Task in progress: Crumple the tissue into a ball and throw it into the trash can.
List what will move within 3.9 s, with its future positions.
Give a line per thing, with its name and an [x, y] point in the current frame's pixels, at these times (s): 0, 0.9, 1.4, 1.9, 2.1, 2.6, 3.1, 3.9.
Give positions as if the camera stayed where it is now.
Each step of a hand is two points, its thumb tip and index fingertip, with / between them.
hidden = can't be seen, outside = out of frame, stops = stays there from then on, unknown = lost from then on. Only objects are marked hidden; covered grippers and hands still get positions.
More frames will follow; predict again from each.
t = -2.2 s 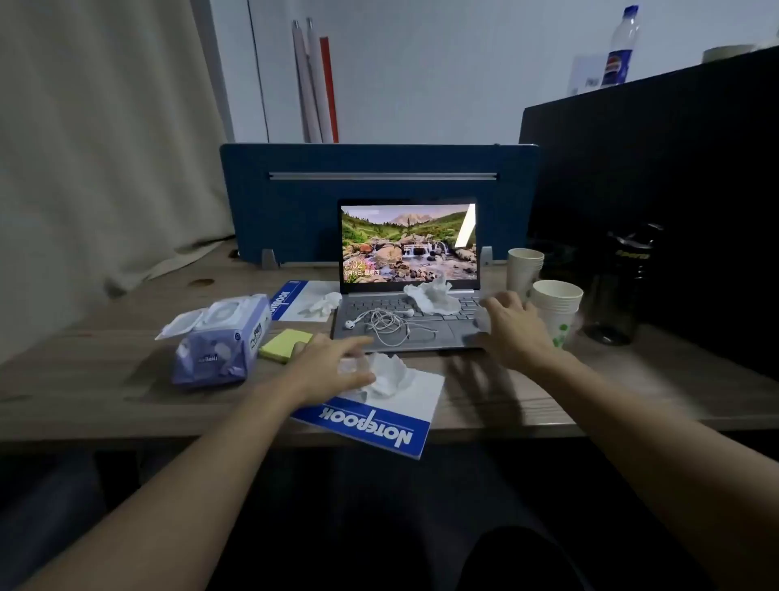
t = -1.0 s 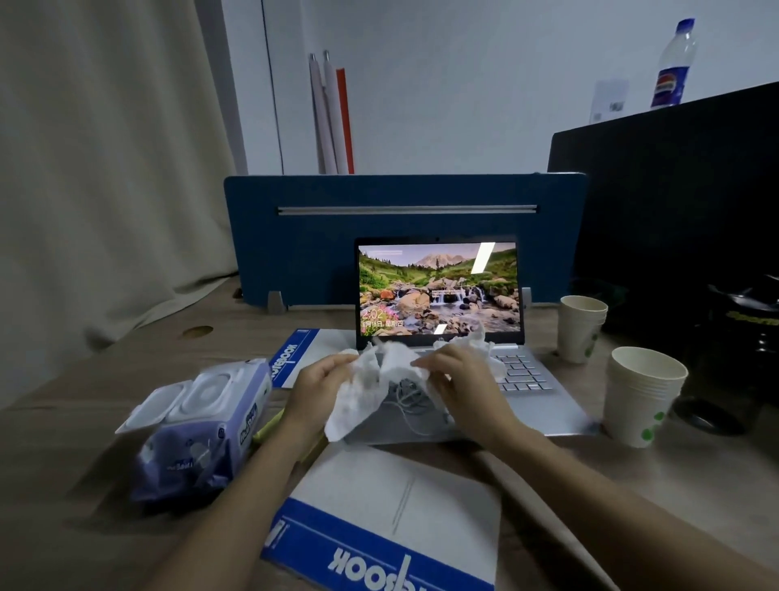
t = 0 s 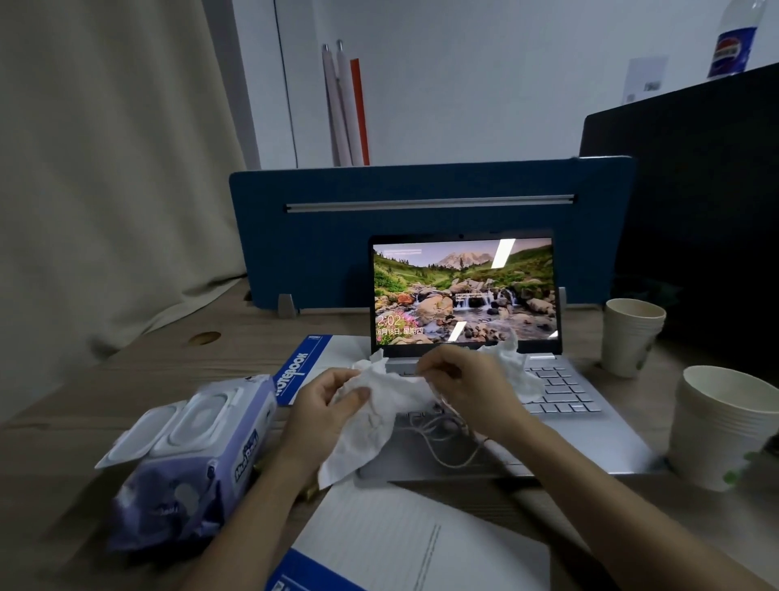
crumpled white tissue: [369, 412] [369, 394] [359, 399] [388, 398] [385, 401] [385, 406] [370, 407] [339, 392]
white tissue sheet: [514, 368] [456, 351] [423, 370] hidden hidden hidden hidden hidden
left hand: [367, 387]/[367, 377] [342, 387]/[358, 377] [329, 362]/[353, 370] [386, 406]/[378, 373] [381, 391]/[375, 370] [391, 402]/[377, 377] [351, 404]/[354, 393] [261, 358]/[336, 381]
right hand: [431, 372]/[417, 368] [485, 336]/[479, 327] [459, 349]/[450, 347] [423, 382]/[414, 376] [424, 387]/[405, 380] [407, 404]/[417, 394] [422, 387]/[413, 384] [409, 329]/[392, 347]

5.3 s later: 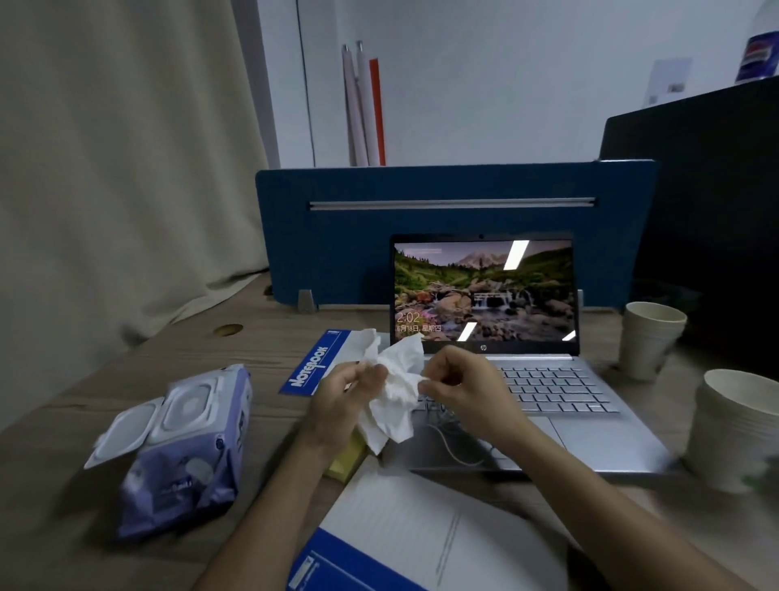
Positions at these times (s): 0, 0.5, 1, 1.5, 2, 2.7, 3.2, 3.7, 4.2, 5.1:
crumpled white tissue: [391, 390] [394, 400] [395, 405] [412, 414] [469, 425] [631, 499] outside outside outside outside
left hand: [388, 366]/[389, 377] [398, 388]/[395, 373] [401, 394]/[381, 364] [415, 397]/[411, 380] [467, 397]/[460, 390] [616, 478]/[603, 457] outside outside outside outside
right hand: [418, 386]/[426, 382] [421, 374]/[427, 360] [418, 379]/[408, 358] [415, 384]/[422, 340] [493, 395]/[497, 397] [675, 506]/[686, 476] outside outside outside outside

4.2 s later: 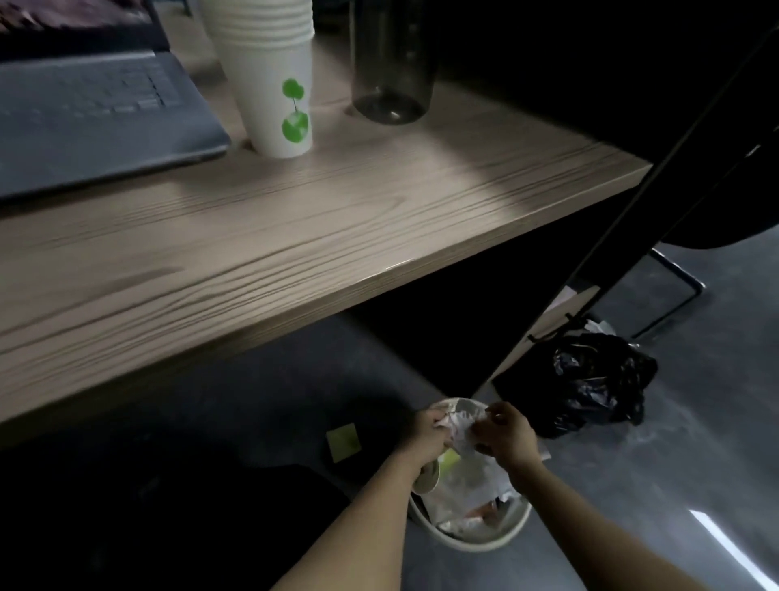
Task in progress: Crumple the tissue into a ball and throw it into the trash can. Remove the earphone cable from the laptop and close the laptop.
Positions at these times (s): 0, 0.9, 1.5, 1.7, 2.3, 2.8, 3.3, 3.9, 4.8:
left hand: [445, 440]/[451, 444] [419, 406]/[423, 390] [335, 393]/[345, 364] [208, 343]/[210, 315] outside outside outside outside outside
right hand: [476, 429]/[482, 418] [459, 430]/[462, 409] [414, 351]/[408, 352] [337, 299]/[331, 308] [52, 156]/[19, 131] outside outside outside outside

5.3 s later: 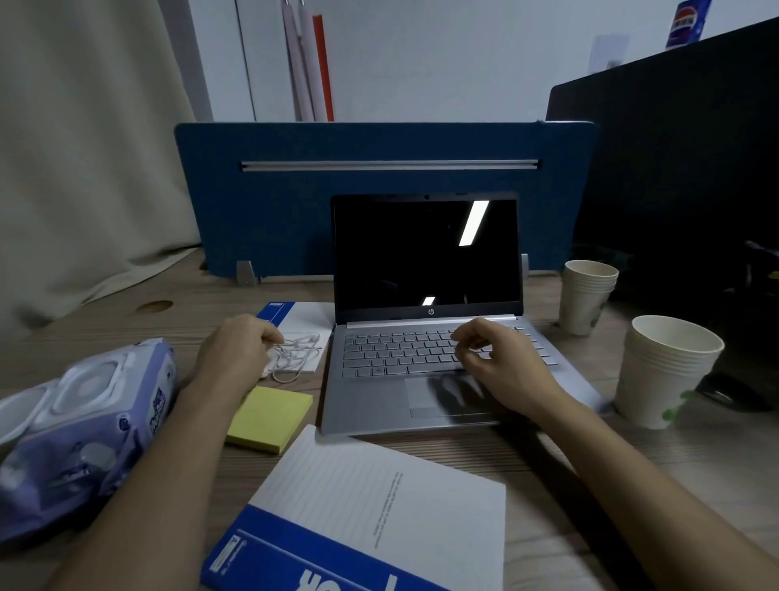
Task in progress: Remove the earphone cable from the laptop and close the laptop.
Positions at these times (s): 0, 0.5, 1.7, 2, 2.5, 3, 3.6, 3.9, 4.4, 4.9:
white wired earphones: [292, 353] [304, 357] [321, 362] [321, 362] [321, 362] [313, 364] [303, 367] [282, 354] [242, 365] [242, 365]
silver HP laptop: [431, 319] [431, 319] [431, 319] [430, 318] [442, 327] [456, 364] [452, 372] [452, 372] [445, 353] [432, 312]
left hand: [259, 344]/[279, 337] [290, 333]/[307, 325] [340, 330]/[342, 311] [335, 328]/[338, 310] [304, 310]/[310, 296] [320, 357]/[334, 346] [289, 348]/[295, 351] [257, 330]/[262, 325] [313, 338]/[332, 322] [340, 344]/[346, 333]
right hand: [459, 348]/[452, 338] [461, 350]/[453, 342] [428, 224]/[435, 188] [427, 209]/[442, 186] [451, 239]/[472, 234] [495, 402]/[478, 375] [485, 419]/[470, 388] [484, 419]/[471, 388] [467, 390]/[457, 368] [448, 343]/[438, 332]

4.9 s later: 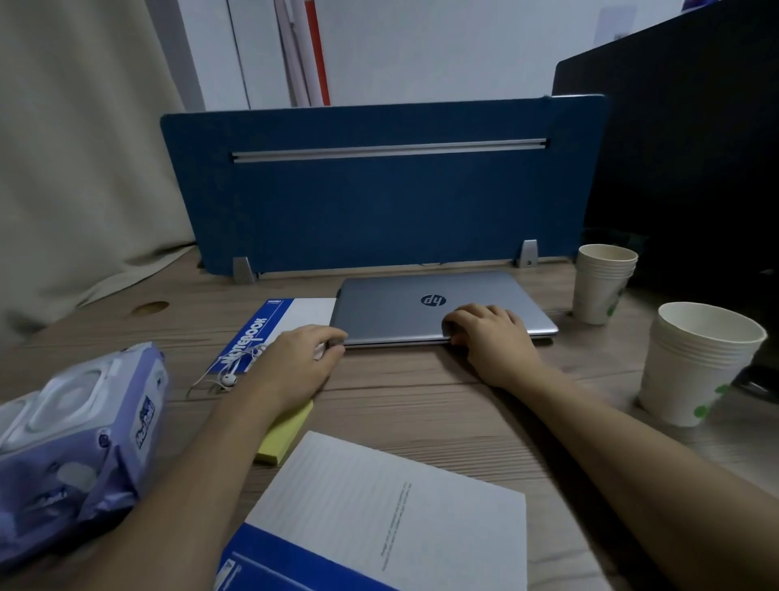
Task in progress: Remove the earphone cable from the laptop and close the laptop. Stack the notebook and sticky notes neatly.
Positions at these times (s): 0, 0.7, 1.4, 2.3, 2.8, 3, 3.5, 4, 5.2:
white wired earphones: [231, 370] [231, 370] [231, 370] [231, 370] [231, 370] [231, 370] [231, 370] [269, 350] [388, 387]
silver HP laptop: [436, 306] [426, 288] [453, 308] stops
blue and white notebook: [387, 522] [387, 522] [387, 522] [399, 479] [385, 377] [386, 348] [400, 318] [430, 317] [468, 295]
left hand: [340, 342]/[346, 330] [334, 338]/[338, 322] [329, 366]/[339, 362] [369, 422]/[341, 432] [336, 328]/[312, 363] [319, 304]/[309, 339] [335, 302]/[339, 330] [320, 352]/[293, 329] [389, 333]/[395, 337]
right hand: [454, 337]/[443, 325] [448, 314]/[442, 304] [452, 386]/[447, 387] [449, 418]/[476, 423] [445, 353]/[457, 350] [444, 327]/[446, 323] [435, 322]/[429, 320] [471, 313]/[465, 318] [515, 295]/[507, 301]

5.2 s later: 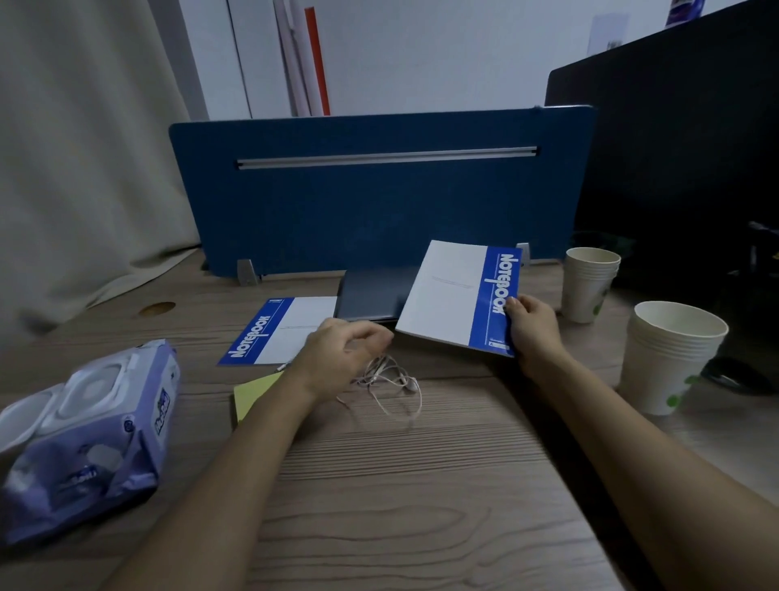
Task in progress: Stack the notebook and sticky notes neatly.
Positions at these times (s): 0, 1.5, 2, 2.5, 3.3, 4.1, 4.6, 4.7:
blue and white notebook: [463, 296] [386, 307] [285, 313] [281, 323] stops
left hand: [388, 330]/[394, 334] [327, 322]/[339, 321] [293, 331]/[294, 319] [292, 336]/[291, 337] [290, 325]/[290, 299] [365, 341]/[376, 340] [286, 345]/[246, 341] [290, 346]/[248, 338]
right hand: [507, 296]/[499, 301] [486, 297]/[477, 301] [478, 308]/[471, 310] [480, 310]/[470, 312] [480, 312]/[468, 314] [475, 313]/[466, 317] stops

